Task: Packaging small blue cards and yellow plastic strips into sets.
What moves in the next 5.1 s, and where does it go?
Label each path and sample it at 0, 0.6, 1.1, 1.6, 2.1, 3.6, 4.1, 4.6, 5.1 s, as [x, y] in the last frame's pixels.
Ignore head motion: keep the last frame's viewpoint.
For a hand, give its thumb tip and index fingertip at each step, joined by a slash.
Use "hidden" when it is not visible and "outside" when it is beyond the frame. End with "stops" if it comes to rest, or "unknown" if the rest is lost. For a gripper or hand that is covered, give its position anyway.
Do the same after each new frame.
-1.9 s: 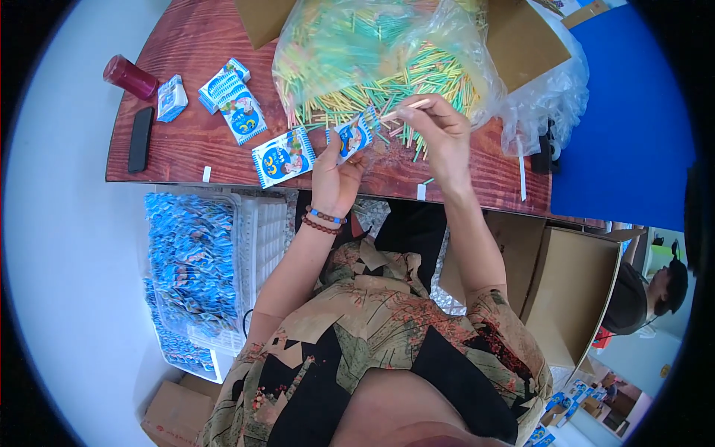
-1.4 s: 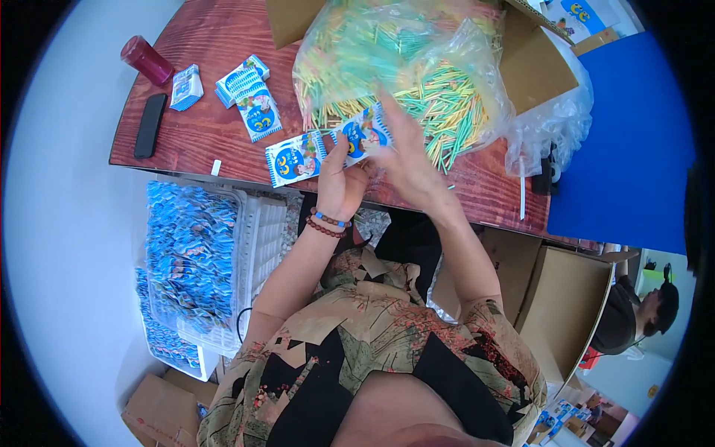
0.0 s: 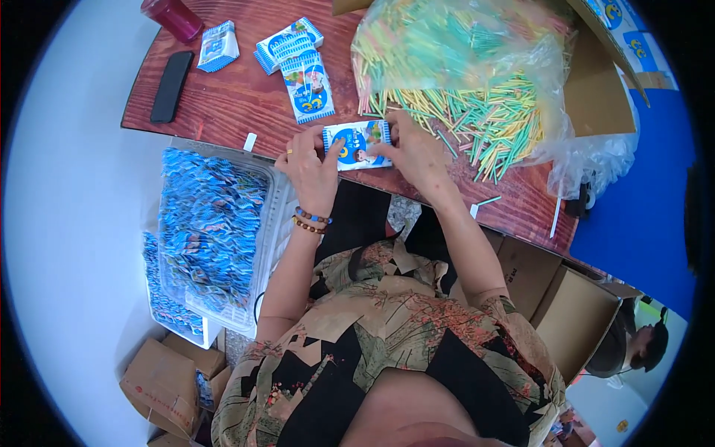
blue and white candy packet: [357, 145] [372, 143] [385, 136] [424, 164] [429, 164] [372, 206] [377, 226] [369, 196] [388, 167]
left hand: [342, 144]/[324, 131] [342, 135]/[329, 132] [341, 128]/[340, 128] [394, 147]/[397, 137] [392, 146]/[394, 139] [336, 181]/[344, 182] [363, 205]/[369, 208] [337, 170]/[353, 175] [349, 151]/[364, 148]
right hand: [378, 144]/[392, 124] [393, 135]/[400, 114] [395, 134]/[391, 123] [420, 158]/[421, 155] [426, 155]/[429, 160] [385, 218]/[374, 206] [401, 226]/[392, 219] [464, 177]/[464, 170] [495, 123]/[484, 102]

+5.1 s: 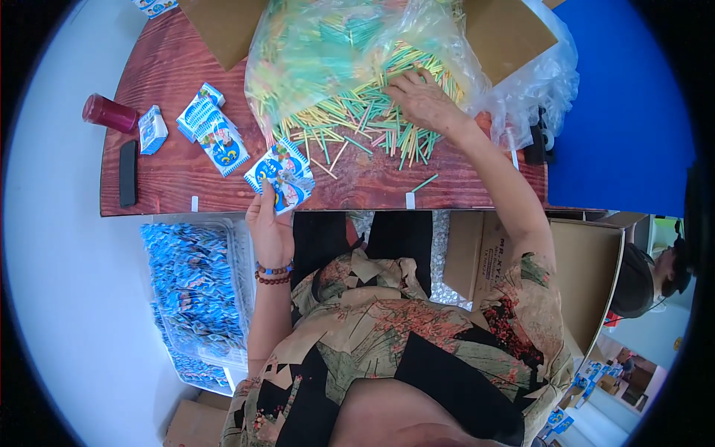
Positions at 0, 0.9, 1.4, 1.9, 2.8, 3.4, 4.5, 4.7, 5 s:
blue and white candy packet: [289, 190] [313, 188] [314, 190] [319, 190] [317, 191] [315, 193] [329, 168] stops
bunch of green and yellow straws: hidden hidden hidden [396, 87] [373, 131] [361, 149] [369, 142] [368, 147] [372, 148]
left hand: [263, 187]/[276, 180] [287, 181]/[294, 174] [289, 183]/[295, 176] [292, 184]/[298, 176] [290, 186]/[296, 177] [289, 186]/[295, 178] [303, 166]/[315, 158] [302, 166]/[310, 154] [299, 166]/[310, 151]
right hand: [409, 104]/[388, 89] [405, 100]/[398, 86] [399, 106]/[395, 88] [390, 102]/[383, 91] [363, 126]/[356, 124] [352, 151]/[353, 142] [389, 120]/[367, 116] [387, 127]/[371, 122] [388, 131]/[381, 126]

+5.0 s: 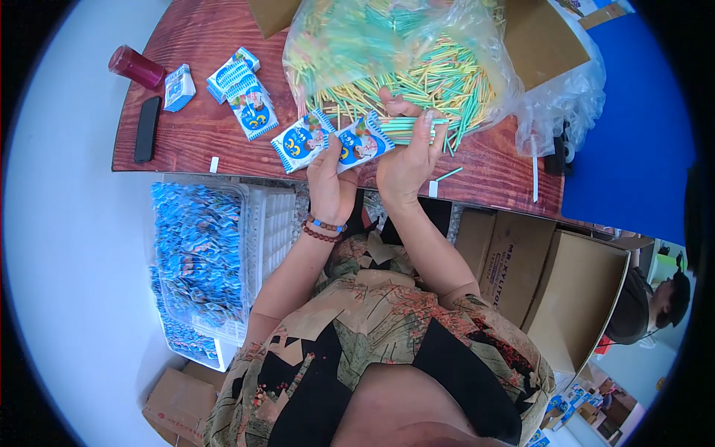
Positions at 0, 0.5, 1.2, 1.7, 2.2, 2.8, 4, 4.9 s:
blue and white candy packet: [362, 143] [361, 145] [361, 144] [349, 126] [342, 118] [305, 112] [261, 107] hidden
stack of filled blue candy packets: [250, 103] [250, 103] [250, 103] [250, 103] [250, 103] [250, 103] [251, 107] [235, 120]
left hand: [331, 138]/[342, 126] [331, 137]/[349, 131] [330, 136]/[346, 129] [326, 122]/[341, 108] [316, 121]/[334, 107] [298, 120]/[298, 110] [283, 125]/[222, 113] [266, 129]/[230, 109]
right hand: [427, 114]/[420, 109] [420, 120]/[415, 121] [410, 122]/[406, 120] [376, 102]/[354, 93] [353, 90]/[352, 50] [316, 108]/[320, 102] [254, 88]/[257, 81] [257, 128]/[238, 100]

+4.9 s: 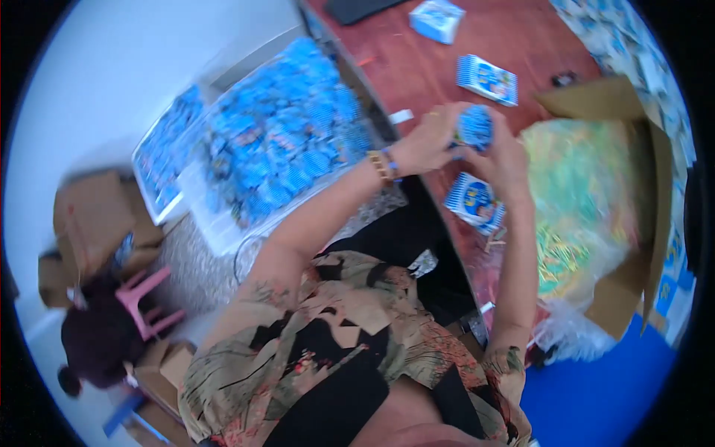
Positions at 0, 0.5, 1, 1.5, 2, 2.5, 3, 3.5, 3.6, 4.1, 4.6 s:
blue and white candy packet: [475, 202] [475, 202] [475, 202] [475, 202] [475, 202] [475, 202] [477, 200] [482, 206] [480, 205] [482, 208] [504, 206]
stack of filled blue candy packets: [474, 129] [410, 140] [325, 154] [334, 148] [339, 155] [339, 155] [339, 155] [339, 155] [339, 155] hidden hidden
stack of flat blue and white wrappers: [487, 79] [487, 79] [487, 79] [487, 79] [487, 79] [487, 79] [487, 79] [487, 79] [487, 79] [481, 75] [495, 93]
left hand: [467, 154]/[469, 106] [395, 158]/[408, 113] [322, 174]/[313, 144] [331, 166]/[322, 147] [327, 170]/[319, 147] [359, 184]/[356, 167] [449, 187]/[448, 164] [452, 177]/[454, 161] [452, 176]/[453, 164] [469, 76]/[465, 49] [490, 160]/[496, 140]
right hand: [465, 145]/[483, 112] [405, 151]/[426, 123] [329, 163]/[354, 148] [344, 168]/[359, 151] [380, 198]/[384, 196] [494, 208]/[503, 207] [490, 193]/[498, 192] [496, 195]/[500, 194] [490, 195]/[495, 193] [490, 198]/[491, 197] [514, 203]/[506, 201]

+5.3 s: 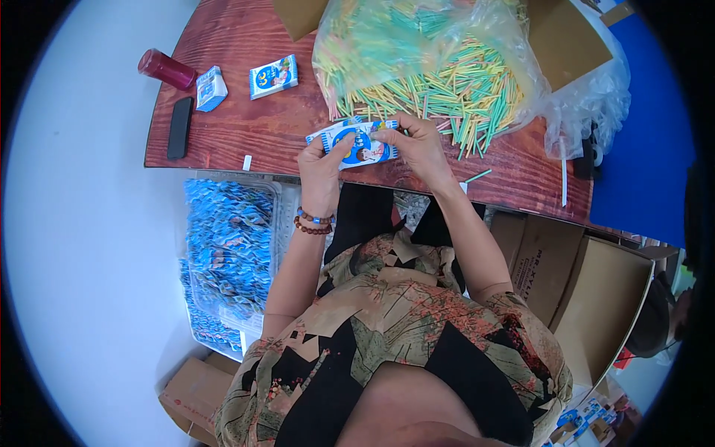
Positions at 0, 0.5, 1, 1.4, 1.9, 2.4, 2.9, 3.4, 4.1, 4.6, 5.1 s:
blue and white candy packet: [362, 144] [383, 145] [388, 156] [388, 162] [390, 165] [395, 167] [394, 154] [403, 133] [392, 131] [397, 109] [383, 92]
bunch of green and yellow straws: hidden hidden hidden hidden [444, 95] [448, 84] [446, 93] [461, 109] [438, 120] hidden hidden
pale pink straw: hidden hidden hidden hidden hidden hidden hidden hidden hidden [413, 83] [452, 70]
left hand: [350, 136]/[352, 127] [357, 136]/[364, 136] [357, 148]/[362, 143] [360, 156]/[365, 151] [366, 158]/[372, 154] [372, 159]/[376, 156] [369, 150]/[375, 152] [376, 127]/[384, 128] [370, 126]/[380, 123] [376, 104]/[390, 96] [369, 98]/[381, 84]
right hand: [377, 133]/[377, 135] [416, 151]/[411, 134] [437, 129]/[439, 114] [439, 111]/[440, 85] [446, 106]/[445, 93] [438, 84]/[434, 79] [437, 94]/[437, 87] [477, 99]/[462, 94] [437, 113]/[428, 106] [432, 86]/[408, 63] [463, 45]/[434, 32]

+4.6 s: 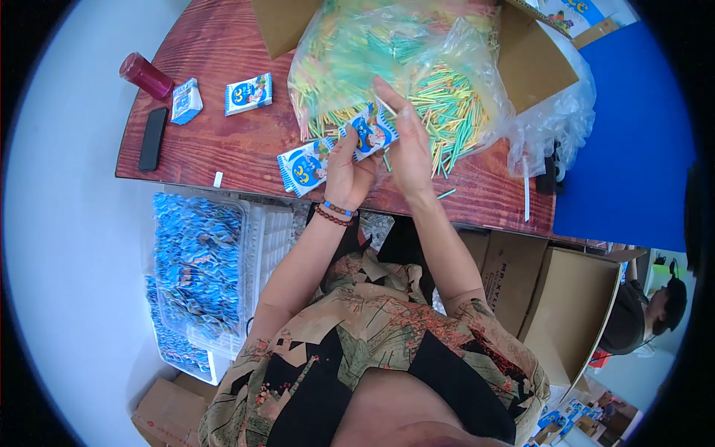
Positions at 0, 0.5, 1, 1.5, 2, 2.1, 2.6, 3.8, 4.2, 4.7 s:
blue and white candy packet: [370, 132] [357, 115] [308, 96] [260, 109] stops
blue and white candy packet: [307, 167] [307, 167] [307, 167] [307, 167] [310, 159] [313, 161] [307, 148] [370, 156] [371, 161] [385, 169]
pale pink straw: [387, 107] [424, 96] hidden hidden hidden hidden hidden hidden hidden hidden
left hand: [349, 127]/[363, 119] [342, 120]/[354, 107] [298, 108]/[302, 96] [268, 133]/[253, 123] [309, 160]/[294, 146] [312, 170]/[294, 152] [301, 153]/[295, 142] [329, 149]/[338, 146] [340, 152]/[349, 151] [352, 160]/[362, 165]
right hand: [405, 111]/[383, 88] [437, 73]/[411, 60] [315, 100]/[315, 95] [268, 101]/[278, 93] [363, 149]/[368, 149] [342, 157]/[349, 152] [331, 139]/[335, 135] [386, 169]/[386, 154] [374, 187]/[375, 171] [407, 184]/[402, 169]

